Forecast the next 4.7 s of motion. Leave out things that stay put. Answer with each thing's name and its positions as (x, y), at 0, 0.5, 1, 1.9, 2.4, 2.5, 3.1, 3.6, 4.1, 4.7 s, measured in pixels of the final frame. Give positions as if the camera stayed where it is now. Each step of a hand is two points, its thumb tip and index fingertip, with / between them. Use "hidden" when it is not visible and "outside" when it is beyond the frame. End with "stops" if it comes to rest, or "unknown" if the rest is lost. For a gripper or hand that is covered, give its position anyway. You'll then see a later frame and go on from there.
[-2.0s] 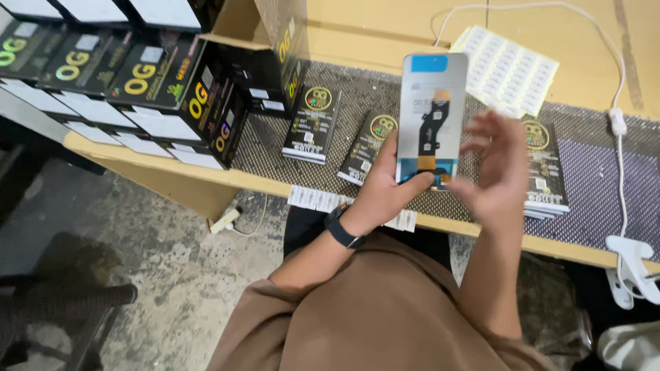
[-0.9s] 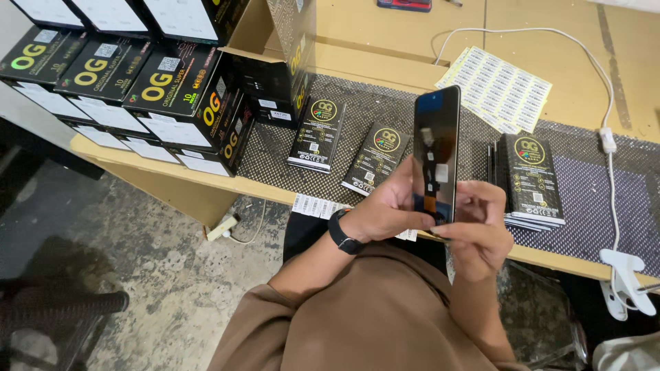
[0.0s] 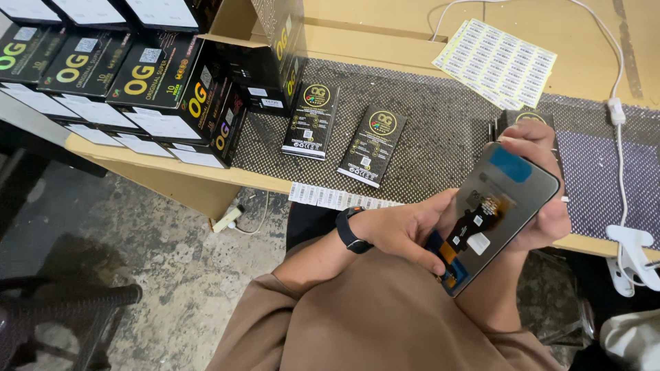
phone display panel: (488, 217) (477, 177) (450, 149) (470, 148) (437, 183) (430, 186) (420, 205) (470, 170) (472, 152) (454, 124)
left hand: (443, 270)/(485, 195) (450, 235)/(465, 158) (441, 200)/(439, 115) (451, 224)/(467, 221) (444, 206)/(452, 200) (441, 195)/(449, 186) (429, 162)/(432, 149) (456, 214)/(464, 209) (425, 181)/(431, 185) (396, 153)/(395, 142)
right hand: (548, 199)/(504, 146) (538, 144)/(528, 110) (459, 148)/(505, 97) (474, 134)/(469, 93) (433, 171)/(434, 117) (431, 179)/(420, 125) (425, 190)/(424, 133) (477, 154)/(493, 106) (489, 139)/(495, 120) (517, 125)/(519, 120)

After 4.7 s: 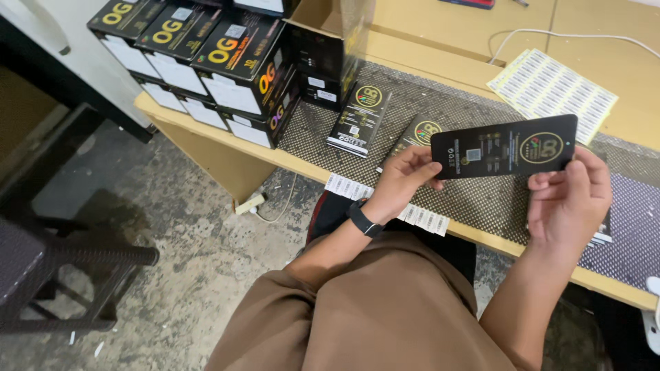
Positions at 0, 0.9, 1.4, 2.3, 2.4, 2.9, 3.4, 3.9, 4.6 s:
phone display panel: (503, 148) (506, 143) (472, 122) (483, 172) (487, 174) (493, 187) (500, 196) (496, 194) (495, 195)
clear printed protective film: (503, 148) (503, 148) (462, 205) (469, 229) (469, 232) (463, 247) (459, 252) stops
left hand: (438, 167)/(440, 157) (464, 193)/(460, 171) (420, 174)/(422, 150) (413, 181)/(416, 148) (415, 183)/(419, 153) (410, 189)/(415, 152) (413, 192)/(418, 154) stops
right hand: (570, 160)/(573, 156) (515, 142)/(520, 146) (527, 231)/(530, 231) (533, 245)/(530, 245) (539, 249)/(535, 248) (541, 268)/(541, 268) (539, 280)/(540, 281) stops

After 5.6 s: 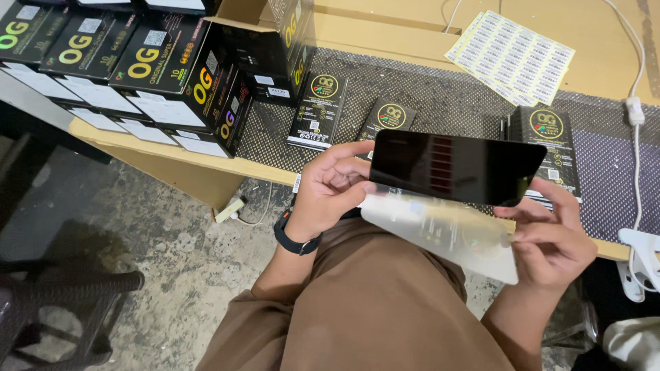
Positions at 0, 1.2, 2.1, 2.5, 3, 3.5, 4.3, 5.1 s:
phone display panel: (457, 168) (454, 178) (445, 184) (446, 185) (443, 189) (447, 176) (460, 122) (454, 119)
clear printed protective film: (439, 233) (454, 180) (446, 181) (447, 174) (461, 175) (448, 183) (460, 122) (454, 119)
left hand: (372, 185)/(372, 145) (380, 178)/(383, 132) (384, 167)/(389, 152) (383, 164)/(388, 149) (393, 170)/(402, 159) (384, 161)/(389, 146) (408, 166)/(401, 147) (405, 168)/(396, 150)
right hand: (516, 239)/(513, 234) (517, 222)/(523, 213) (515, 195)/(520, 190) (524, 187)/(527, 181) (547, 166)/(550, 169) (537, 202)/(541, 205) (406, 225)/(412, 162) (436, 190)/(436, 162)

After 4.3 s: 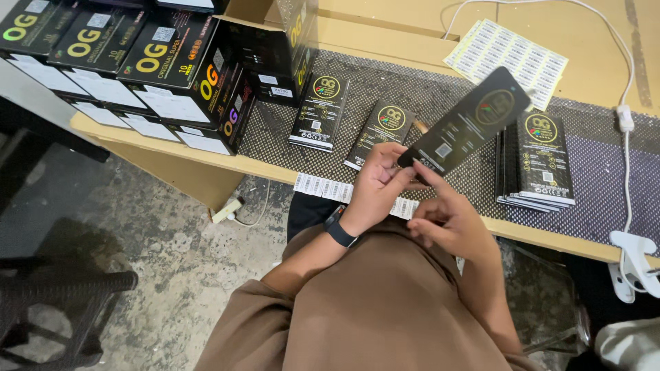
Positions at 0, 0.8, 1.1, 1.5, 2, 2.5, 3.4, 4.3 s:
phone display panel: (464, 126) (457, 123) (458, 124) (467, 138) (470, 139) (465, 142) (393, 125) (390, 127)
clear printed protective film: (464, 126) (457, 123) (458, 124) (467, 138) (470, 139) (465, 142) hidden hidden
left hand: (411, 168)/(405, 150) (409, 170)/(400, 152) (419, 177)/(406, 161) (424, 187)/(412, 171) (424, 188)/(414, 174) (428, 192)/(416, 175) (386, 164)/(384, 129) (386, 196)/(385, 136)
right hand: (409, 226)/(416, 164) (438, 192)/(438, 165) (430, 181)/(431, 164) (447, 172)/(438, 173) (478, 166)/(433, 168) (448, 179)/(442, 168) (396, 207)/(410, 164) (441, 235)/(425, 217)

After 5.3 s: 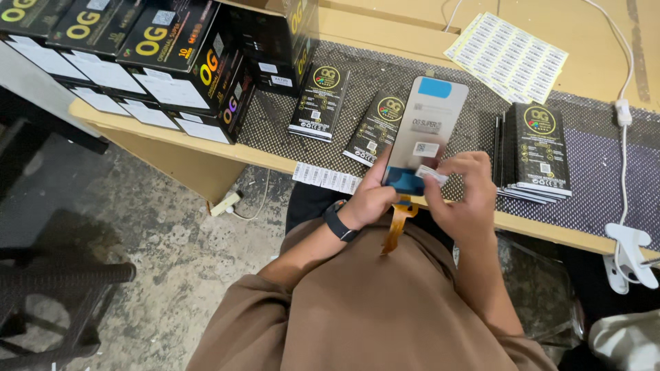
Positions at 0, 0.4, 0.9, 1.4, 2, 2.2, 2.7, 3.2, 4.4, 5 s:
phone display panel: (425, 135) (422, 135) (425, 137) (423, 138) (424, 139) (424, 140) (423, 141) (431, 145) (416, 156) (514, 169)
small white barcode sticker: (431, 175) (422, 166) (422, 171) (417, 178) (417, 171) (418, 172) (415, 172) (421, 173) hidden hidden
left hand: (394, 196)/(405, 142) (393, 198)/(404, 144) (397, 199)/(410, 144) (396, 198)/(406, 145) (392, 198)/(407, 145) (392, 197)/(406, 143) (398, 205)/(404, 145) (403, 206)/(412, 144) (407, 184)/(427, 134) (423, 174)/(417, 136)
right hand: (423, 177)/(440, 170) (417, 161)/(434, 163) (412, 169)/(431, 174) (411, 177)/(430, 179) (410, 167)/(431, 172) (411, 166)/(430, 171) (428, 162)/(474, 153) (428, 170)/(490, 126) (444, 204)/(454, 140) (503, 189)/(520, 168)

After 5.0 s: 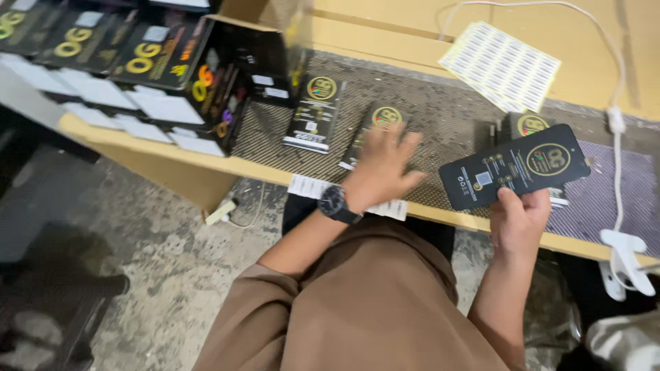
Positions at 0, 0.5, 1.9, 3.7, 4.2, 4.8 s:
phone display panel: (514, 167) (539, 163) (471, 164) hidden hidden hidden
clear printed protective film: (514, 167) (539, 163) (471, 164) hidden hidden hidden
black OG packaging sleeve: (375, 136) (390, 158) (420, 172) (545, 142) stops
left hand: (422, 174)/(415, 136) (402, 179)/(399, 135) (421, 200)/(441, 136) unknown
right hand: (503, 187)/(519, 166) (534, 184)/(552, 143) (466, 180)/(471, 157) (539, 155)/(566, 139) (512, 168)/(557, 143) (484, 183)/(500, 157)

